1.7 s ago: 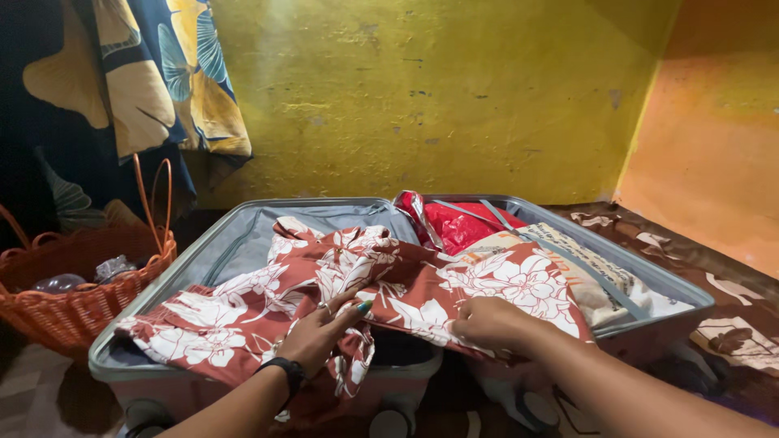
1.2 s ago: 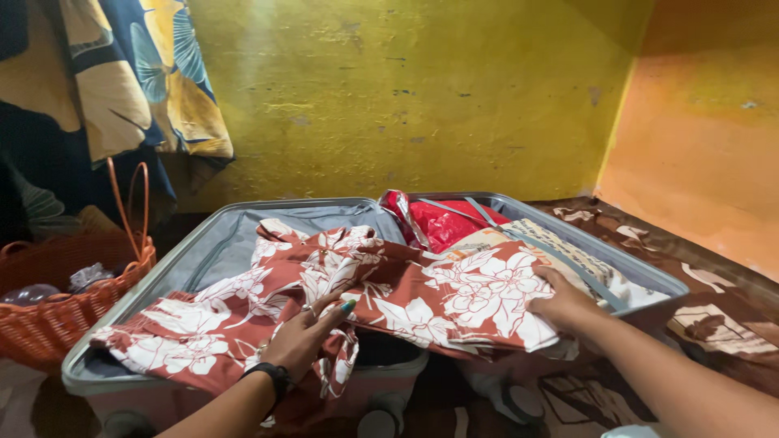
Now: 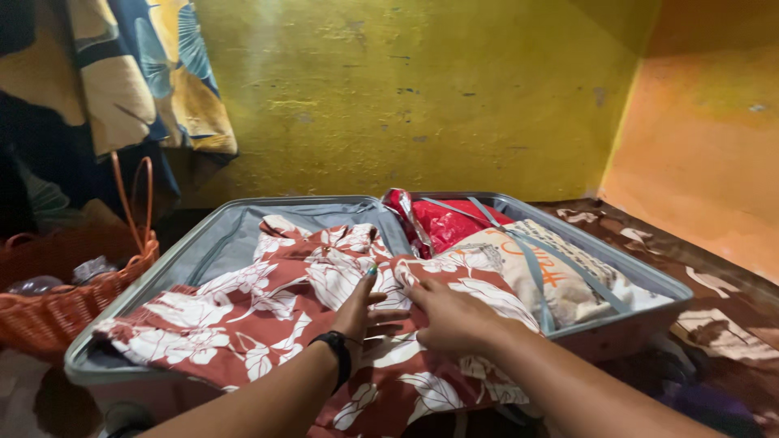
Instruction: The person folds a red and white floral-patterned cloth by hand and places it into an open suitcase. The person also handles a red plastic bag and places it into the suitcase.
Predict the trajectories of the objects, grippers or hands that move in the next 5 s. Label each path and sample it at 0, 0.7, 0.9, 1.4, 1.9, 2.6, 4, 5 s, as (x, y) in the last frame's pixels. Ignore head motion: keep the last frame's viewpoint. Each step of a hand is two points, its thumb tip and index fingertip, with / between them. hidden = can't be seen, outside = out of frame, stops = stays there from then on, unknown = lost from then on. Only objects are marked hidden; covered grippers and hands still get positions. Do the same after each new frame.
red and white floral cloth: (341, 316) (334, 317) (333, 314) (322, 313) (331, 309) (315, 300) (309, 306) (316, 303)
left hand: (369, 277)/(385, 297) (413, 327)/(405, 317) (409, 335)/(398, 317) (368, 316)/(370, 305) (343, 332)/(353, 322) (333, 308)/(334, 305) (222, 321)/(202, 332) (258, 332)/(294, 321)
right hand: (429, 338)/(410, 286) (457, 329)/(464, 298) (454, 346)/(462, 316) (371, 390)/(380, 317) (350, 405)/(335, 362) (353, 359)/(345, 343) (371, 313)/(390, 323) (384, 315)/(377, 314)

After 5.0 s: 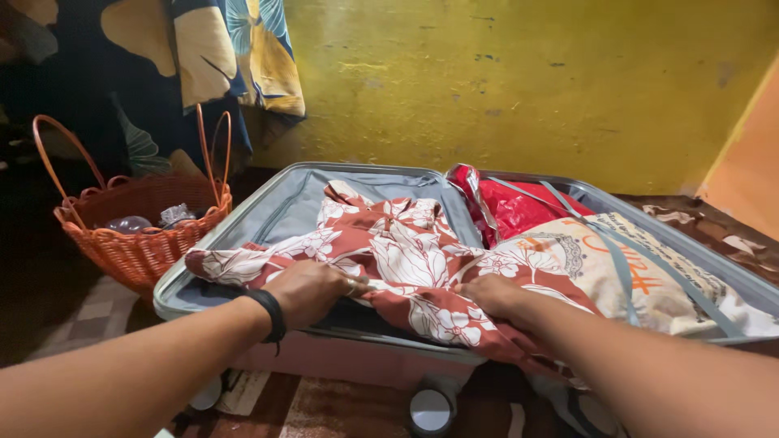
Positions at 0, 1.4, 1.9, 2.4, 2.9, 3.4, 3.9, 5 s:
red and white floral cloth: (389, 270) (410, 269) (399, 262) (378, 255) (374, 261) (385, 262) (387, 255) (398, 267)
left hand: (338, 291)/(372, 285) (469, 364)/(467, 310) (444, 355)/(476, 327) (432, 236)/(446, 247) (415, 284)/(422, 292) (403, 277)/(406, 286) (399, 271)/(399, 278) (422, 235)/(438, 264)
right hand: (454, 292)/(445, 289) (590, 305)/(602, 309) (552, 227)/(552, 248) (432, 254)/(431, 244) (415, 289)/(429, 267) (465, 281)/(475, 270) (458, 268)/(448, 276) (402, 264)/(426, 268)

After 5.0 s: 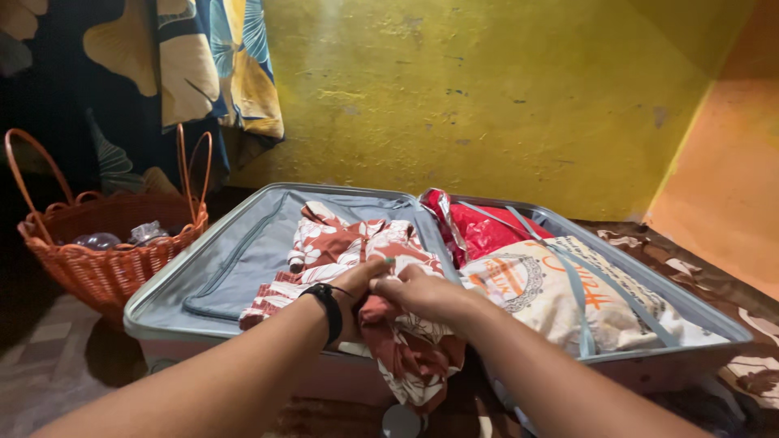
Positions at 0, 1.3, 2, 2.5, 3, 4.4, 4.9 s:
red and white floral cloth: (371, 286) (388, 279) (346, 277) (388, 276) (420, 282) (433, 250) (439, 274)
left hand: (395, 256)/(409, 284) (384, 289)/(380, 300) (317, 261)/(319, 283) (362, 244)/(376, 253) (330, 243)/(328, 259) (335, 233)/(343, 232) (354, 290)/(340, 337)
right hand: (376, 283)/(398, 288) (438, 276)/(464, 259) (346, 271)/(354, 277) (432, 266)/(402, 280) (467, 301)/(445, 313) (515, 286)/(480, 279) (509, 261)/(475, 254)

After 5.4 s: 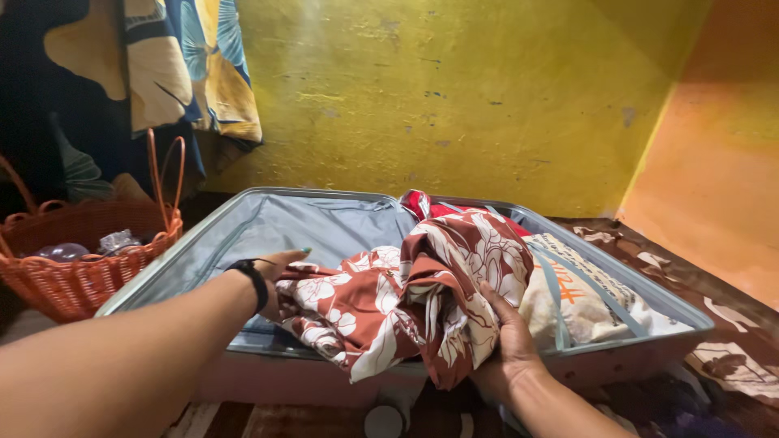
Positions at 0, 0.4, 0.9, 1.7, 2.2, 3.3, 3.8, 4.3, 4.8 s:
red and white floral cloth: (414, 292) (423, 270) (514, 291) (475, 342) (373, 287) (373, 307) (377, 307) (368, 307) (370, 302)
left hand: (304, 254)/(309, 272) (367, 201)/(369, 209) (525, 290)/(533, 283) (469, 347)/(492, 336) (305, 224)/(330, 239) (361, 254)/(345, 267) (343, 238)/(336, 253) (366, 218)/(365, 246) (342, 214)/(348, 199)
right hand: (480, 284)/(453, 284) (550, 264)/(518, 251) (623, 109)/(590, 109) (407, 279)/(386, 272) (501, 176)/(493, 171) (393, 327)/(430, 277) (396, 341)/(419, 295) (409, 273)/(426, 243) (402, 311)/(412, 276)

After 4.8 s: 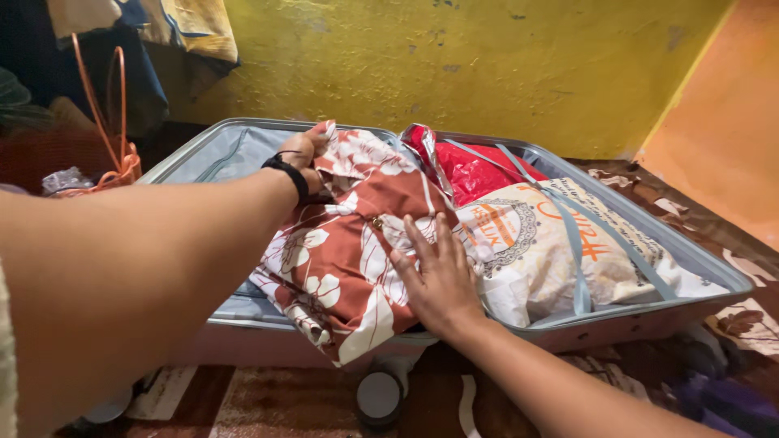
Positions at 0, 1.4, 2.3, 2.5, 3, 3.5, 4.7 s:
red and white floral cloth: (359, 243) (354, 236) (372, 241) (370, 246) (380, 227) (407, 246) (398, 285)
left hand: (329, 139)/(335, 121) (271, 177)/(264, 163) (301, 218)/(302, 213) (308, 227)/(295, 255) (314, 193)/(326, 208) (317, 203)/(326, 215) (405, 253)/(390, 232)
right hand: (395, 257)/(409, 216) (333, 288)/(333, 246) (439, 214)/(459, 192) (444, 212)/(457, 210) (467, 209)/(456, 224) (494, 214)/(467, 222) (428, 242)/(439, 221)

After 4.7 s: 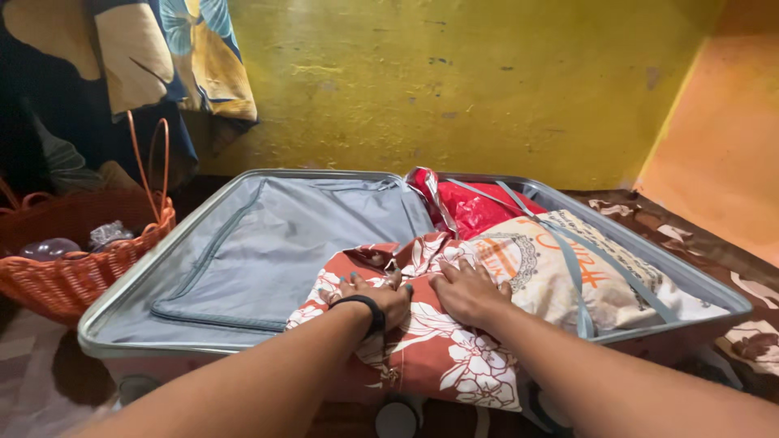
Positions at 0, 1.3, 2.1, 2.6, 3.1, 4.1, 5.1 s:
red and white floral cloth: (414, 319) (417, 321) (512, 200) (530, 213) (500, 255) (480, 263) (528, 184)
grey elastic suitcase strap: (536, 219) (536, 219) (536, 219) (536, 219) (536, 219) (593, 257) (645, 197)
left hand: (418, 288)/(404, 270) (387, 299)/(382, 264) (460, 190)/(461, 217) (494, 218)/(505, 224) (456, 260)/(468, 264) (433, 259)/(443, 264) (488, 198)/(499, 203)
right hand: (438, 278)/(447, 258) (469, 281)/(462, 295) (585, 205)/(571, 221) (586, 227)/(555, 230) (590, 263)/(589, 265) (584, 265)/(592, 256) (636, 175)/(635, 178)

